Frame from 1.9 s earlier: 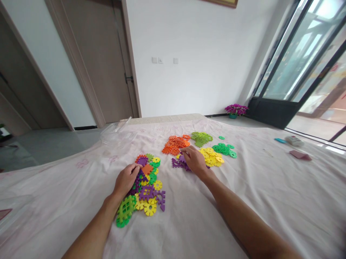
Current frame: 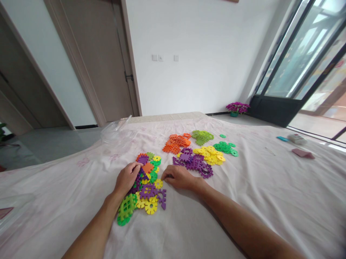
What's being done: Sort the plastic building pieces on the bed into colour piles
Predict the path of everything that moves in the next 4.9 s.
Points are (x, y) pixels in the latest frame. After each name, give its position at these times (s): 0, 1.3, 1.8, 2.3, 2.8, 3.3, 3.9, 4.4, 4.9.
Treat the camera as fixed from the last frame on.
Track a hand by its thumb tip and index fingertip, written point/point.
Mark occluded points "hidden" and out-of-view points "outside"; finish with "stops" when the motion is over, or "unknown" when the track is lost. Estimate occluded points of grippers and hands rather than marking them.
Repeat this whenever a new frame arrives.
purple triangular piece: (162, 198) (162, 198) (162, 198) (162, 198) (162, 198) (162, 198) (162, 194) (161, 186) (162, 180)
right hand: (168, 180)/(162, 180) (168, 179)/(162, 180) (168, 179)/(162, 180) (168, 179)/(162, 180) (168, 179)/(162, 180) (158, 192)/(155, 184) (157, 195)/(153, 185) (158, 195)/(154, 186) (159, 187)/(159, 179)

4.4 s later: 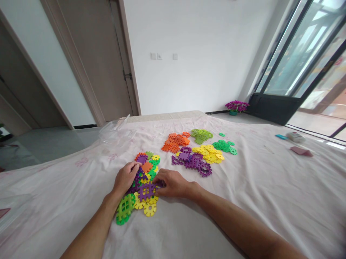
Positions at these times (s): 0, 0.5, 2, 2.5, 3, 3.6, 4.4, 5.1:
purple triangular piece: (160, 185) (161, 179) (161, 176) (162, 175) (162, 175) (162, 176) (165, 164) (179, 150)
purple square piece: (146, 191) (149, 184) (151, 181) stops
right hand: (156, 194)/(153, 185) (158, 186)/(157, 178) (159, 183)/(157, 175) (161, 181)/(157, 175) (161, 181)/(156, 176) (161, 182)/(156, 176) (165, 165)/(162, 161) (181, 149)/(179, 144)

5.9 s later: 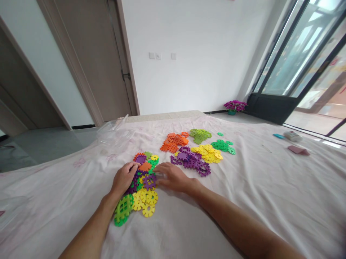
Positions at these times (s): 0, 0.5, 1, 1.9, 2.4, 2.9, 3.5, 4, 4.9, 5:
purple square piece: (149, 181) (154, 175) (179, 154) (182, 153) hidden hidden hidden hidden hidden hidden
yellow snowflake disc: (148, 209) (148, 209) (148, 209) (155, 183) (160, 175) (163, 173) (196, 148) (199, 150) hidden hidden
yellow snowflake disc: (152, 198) (152, 198) (152, 198) (152, 181) (156, 178) (160, 176) (162, 176) (162, 176) (174, 157) (180, 152)
right hand: (157, 183)/(153, 173) (157, 183)/(154, 171) (177, 156)/(176, 148) (157, 190)/(150, 185) (160, 178)/(161, 175) (164, 174)/(161, 175) (192, 144)/(190, 143) (164, 171)/(163, 167) (176, 157)/(173, 155) (183, 151)/(180, 149)

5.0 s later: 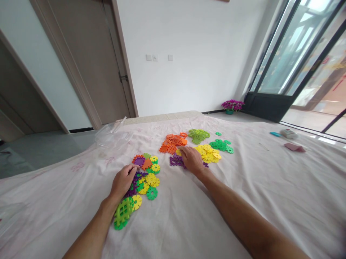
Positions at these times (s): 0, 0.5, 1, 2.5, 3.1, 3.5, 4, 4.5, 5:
yellow snowflake disc: (179, 153) (193, 149) (194, 150) hidden hidden hidden hidden hidden hidden
yellow snowflake disc: (151, 179) (151, 179) (151, 179) (158, 177) (161, 171) (177, 149) (195, 143) (187, 141) (187, 141)
left hand: (136, 168)/(139, 168) (136, 168)/(139, 168) (136, 168)/(139, 168) (133, 164)/(130, 157) (134, 169)/(134, 164) stops
right hand: (181, 151)/(178, 150) (194, 146)/(190, 144) (170, 169)/(165, 170) (163, 178)/(161, 172) (165, 172)/(164, 173) (182, 151)/(180, 152) (198, 144)/(196, 142) (163, 176)/(156, 173) (157, 191)/(146, 188)

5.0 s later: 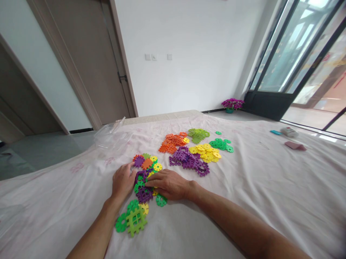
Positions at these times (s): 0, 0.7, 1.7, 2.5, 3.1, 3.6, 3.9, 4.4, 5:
purple square piece: (144, 193) (147, 187) (148, 186) (150, 183) (157, 167) (171, 152) (180, 145) (189, 142) (193, 145)
right hand: (156, 192)/(145, 188) (158, 186)/(151, 186) (159, 185)/(151, 185) (159, 183)/(153, 183) (164, 170)/(160, 168) (177, 155)/(175, 153) (186, 148)/(183, 147) (195, 146)/(193, 145) (198, 148)/(197, 146)

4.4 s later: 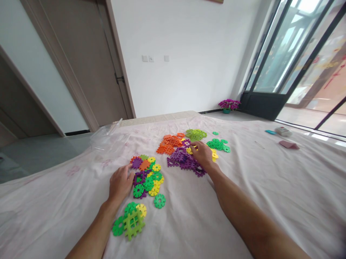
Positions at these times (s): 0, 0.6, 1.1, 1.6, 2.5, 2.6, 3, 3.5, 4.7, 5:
right hand: (192, 146)/(191, 146) (195, 148)/(194, 147) (194, 149)/(192, 148) (194, 150)/(191, 149) (193, 150)/(190, 149) (193, 150)/(190, 150) (191, 152)/(188, 152) (190, 152)/(187, 152) (157, 178)/(154, 174) (161, 172)/(158, 172)

